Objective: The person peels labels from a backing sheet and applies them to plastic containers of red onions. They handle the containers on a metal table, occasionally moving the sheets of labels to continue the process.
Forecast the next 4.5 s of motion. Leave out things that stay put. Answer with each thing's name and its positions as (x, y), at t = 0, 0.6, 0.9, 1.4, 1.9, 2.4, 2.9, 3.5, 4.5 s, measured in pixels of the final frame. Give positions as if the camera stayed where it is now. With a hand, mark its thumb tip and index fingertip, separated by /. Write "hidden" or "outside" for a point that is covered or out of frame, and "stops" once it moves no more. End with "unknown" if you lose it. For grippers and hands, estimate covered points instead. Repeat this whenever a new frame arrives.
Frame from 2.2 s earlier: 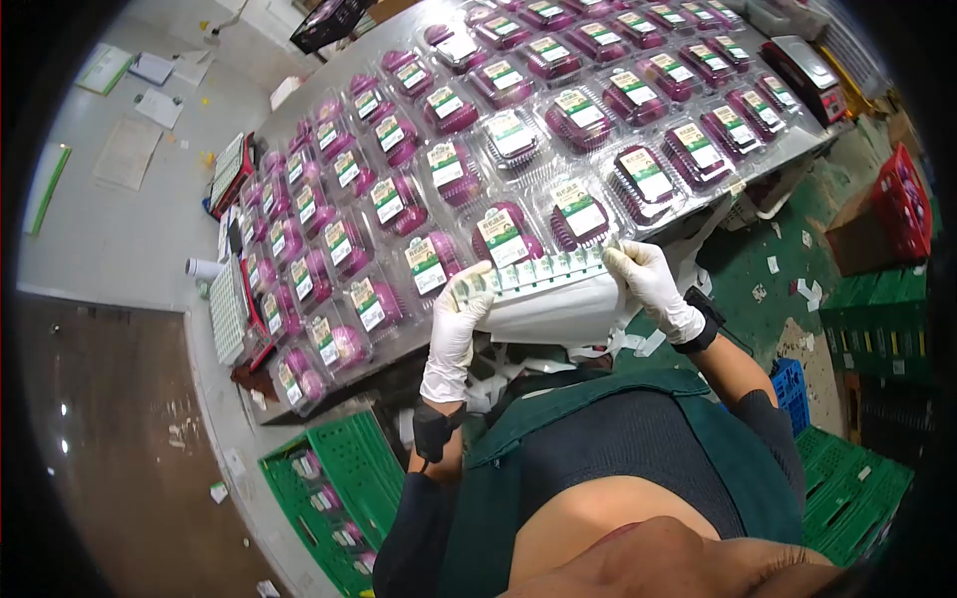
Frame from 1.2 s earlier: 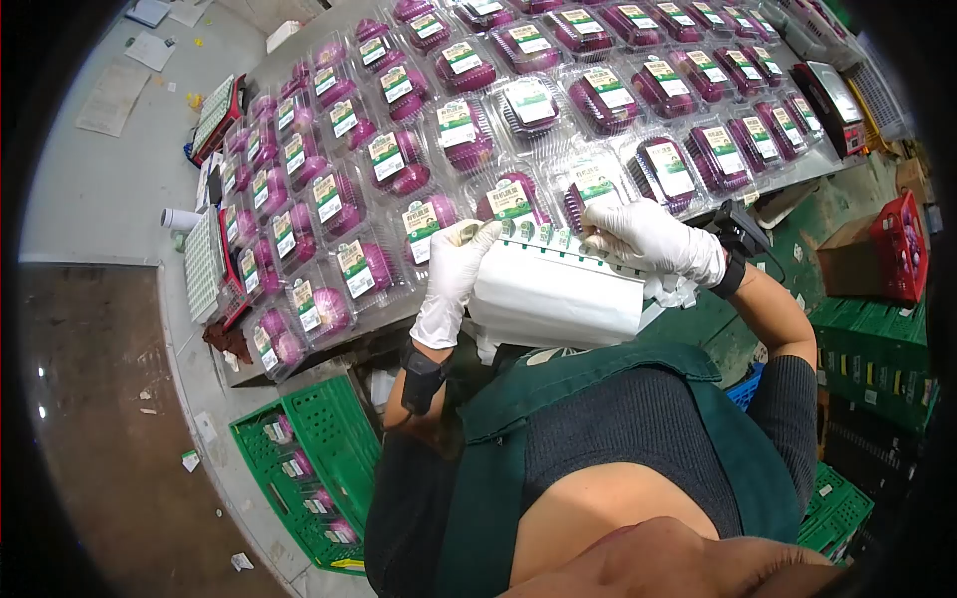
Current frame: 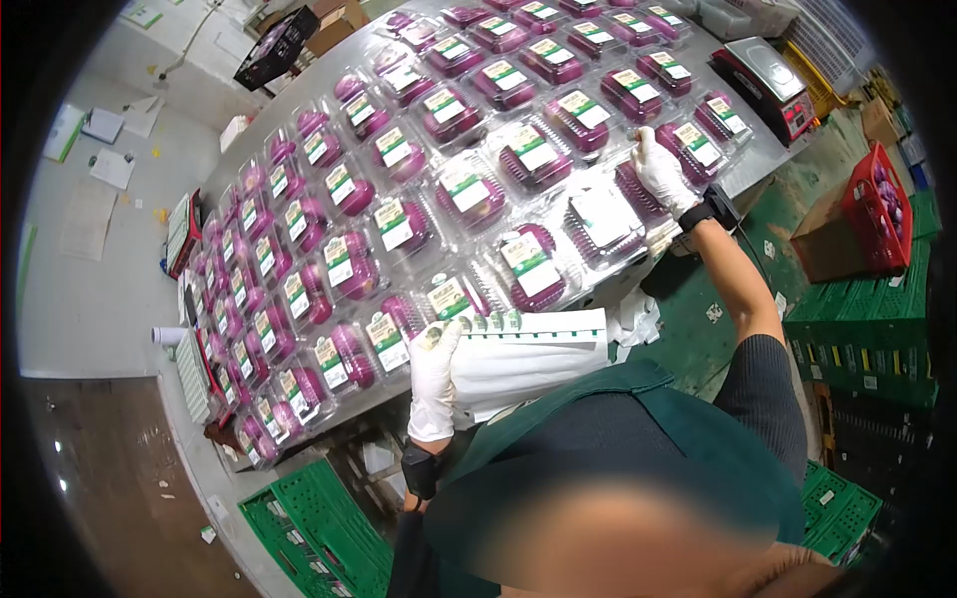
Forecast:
nearly empty white label backing sheet: (528, 356) (582, 330) (602, 314) (554, 306) (452, 337) (466, 313) (550, 256) (595, 212) (591, 221)
left hand: (459, 324)/(464, 319) (528, 278)/(531, 277) (553, 255)/(556, 258) (487, 270)/(495, 278) (355, 315)/(368, 309) (374, 272)/(386, 271) (479, 193)/(492, 201) (579, 125)/(581, 134) (560, 127)/(559, 132)
right hand: (630, 152)/(635, 136) (669, 125)/(673, 119) (690, 121)/(701, 115) (524, 275)/(520, 261) (440, 148)/(442, 150) (566, 85)/(565, 64) (626, 61)/(630, 49) (629, 64)/(625, 59) (712, 93)/(713, 81)

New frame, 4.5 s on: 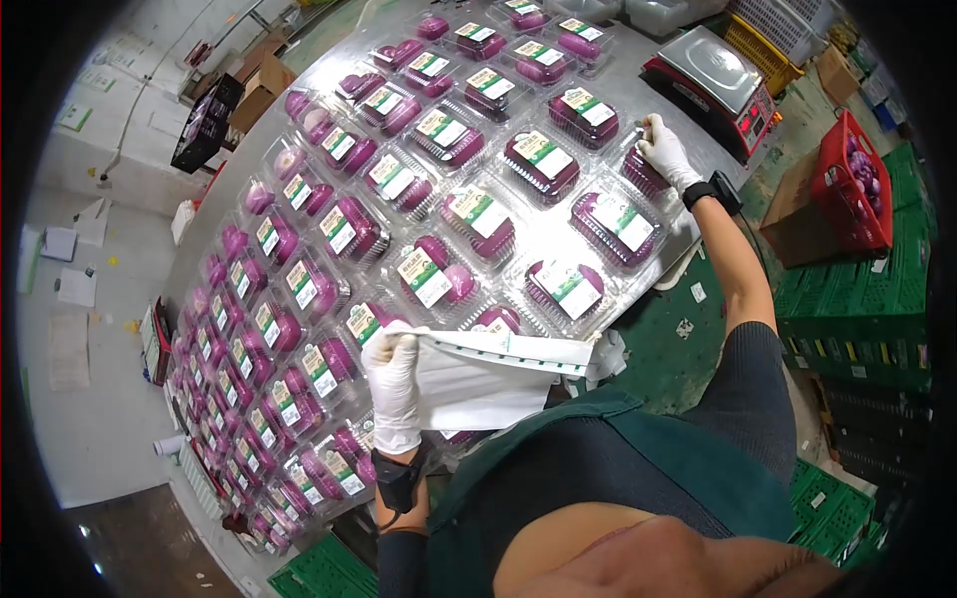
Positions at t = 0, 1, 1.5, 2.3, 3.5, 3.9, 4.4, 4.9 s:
nearly empty white label backing sheet: (486, 380) (370, 461) (364, 433) (356, 437) (267, 553) stops
full sheet of green stickers: (200, 484) (200, 484) (200, 484) (200, 484) (195, 497) (198, 509) (236, 511) (320, 516)
left hand: (412, 333)/(416, 331) (258, 504)/(269, 497) (257, 466)/(257, 460) (292, 513)/(289, 507) (213, 503)/(212, 500) (212, 510)/(213, 512) (202, 497)/(209, 494) (287, 485)/(288, 474)
right hand: (642, 137)/(644, 120) (288, 263)/(292, 245) (268, 452)/(261, 436) (341, 213)/(338, 206) (267, 348)/(271, 323) (290, 372)/(290, 353) (238, 518)/(233, 502) (308, 492)/(308, 483)

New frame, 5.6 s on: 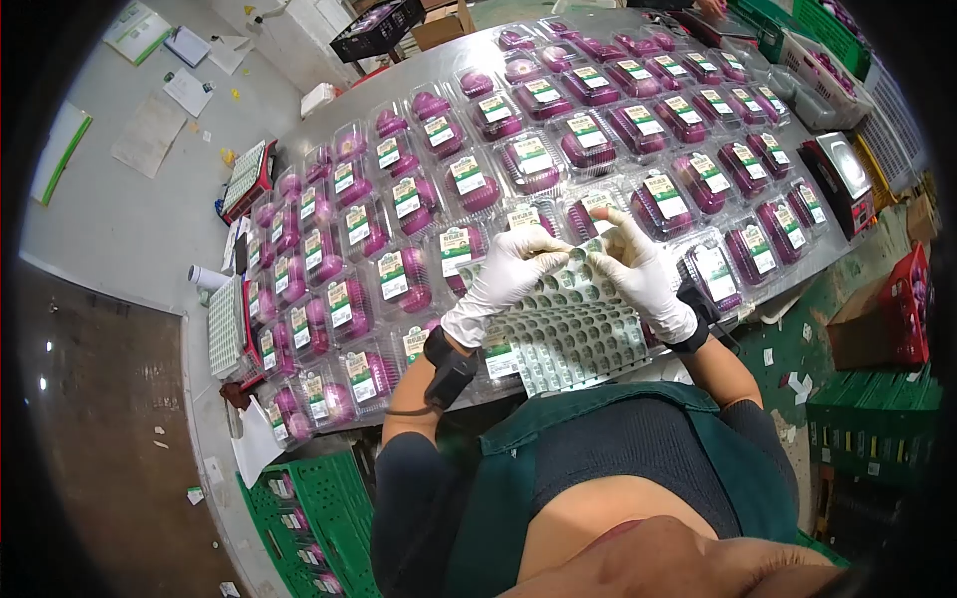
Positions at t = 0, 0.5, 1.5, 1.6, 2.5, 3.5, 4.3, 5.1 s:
full sheet of green stickers: (570, 323) (541, 293) (537, 293) (538, 294) (541, 291) (582, 203) (574, 196) (624, 167)
left hand: (562, 259)/(568, 250) (467, 267)/(459, 229) (470, 251)/(471, 246) (467, 249)/(470, 248) (473, 229)/(473, 226) (505, 215)/(507, 215) (504, 220)/(505, 221) (553, 154)/(557, 155)
right hand: (595, 254)/(589, 237) (602, 224)/(597, 216) (599, 220)/(596, 224) (599, 223)/(595, 227) (563, 222)/(560, 216) (508, 75)/(509, 58) (564, 60)/(571, 51) (624, 57)/(629, 56)

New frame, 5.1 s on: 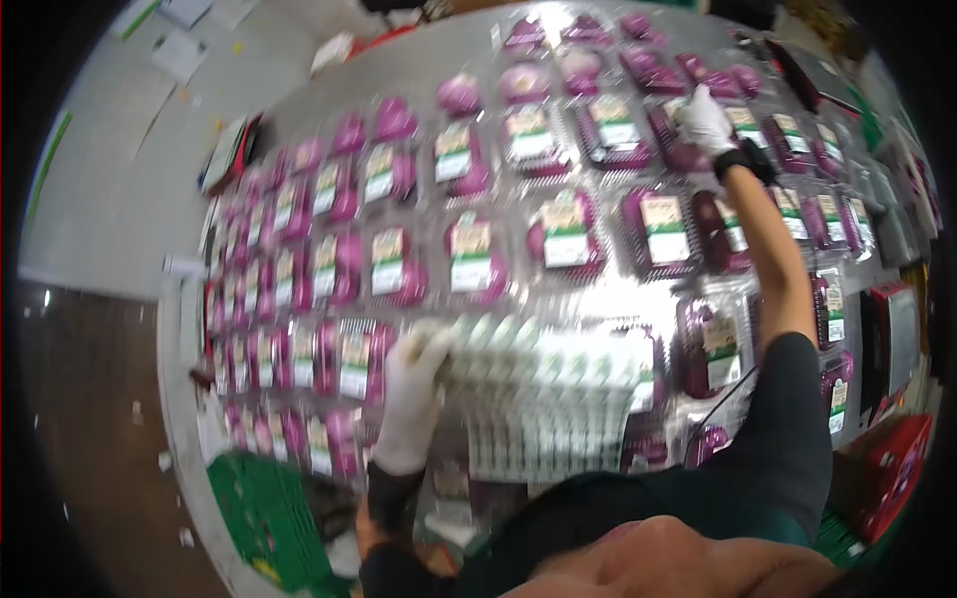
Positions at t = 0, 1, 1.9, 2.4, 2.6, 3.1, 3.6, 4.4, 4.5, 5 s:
full sheet of green stickers: (541, 396) (666, 502) (669, 471) (696, 404) (737, 402) (772, 565) hidden (878, 392) (873, 385) (866, 397)
left hand: (444, 336)/(453, 332) (589, 439)/(596, 427) (594, 414)/(603, 400) (618, 386)/(616, 368) (685, 376)/(678, 360) outside unknown
right hand: (677, 102)/(687, 100) (721, 208)/(727, 171) (793, 173)/(807, 167) (741, 110)/(750, 108) (742, 111)/(744, 106) outside (886, 455)/(891, 439) (858, 194)/(863, 194) (857, 194)/(868, 195) (889, 336)/(886, 325)

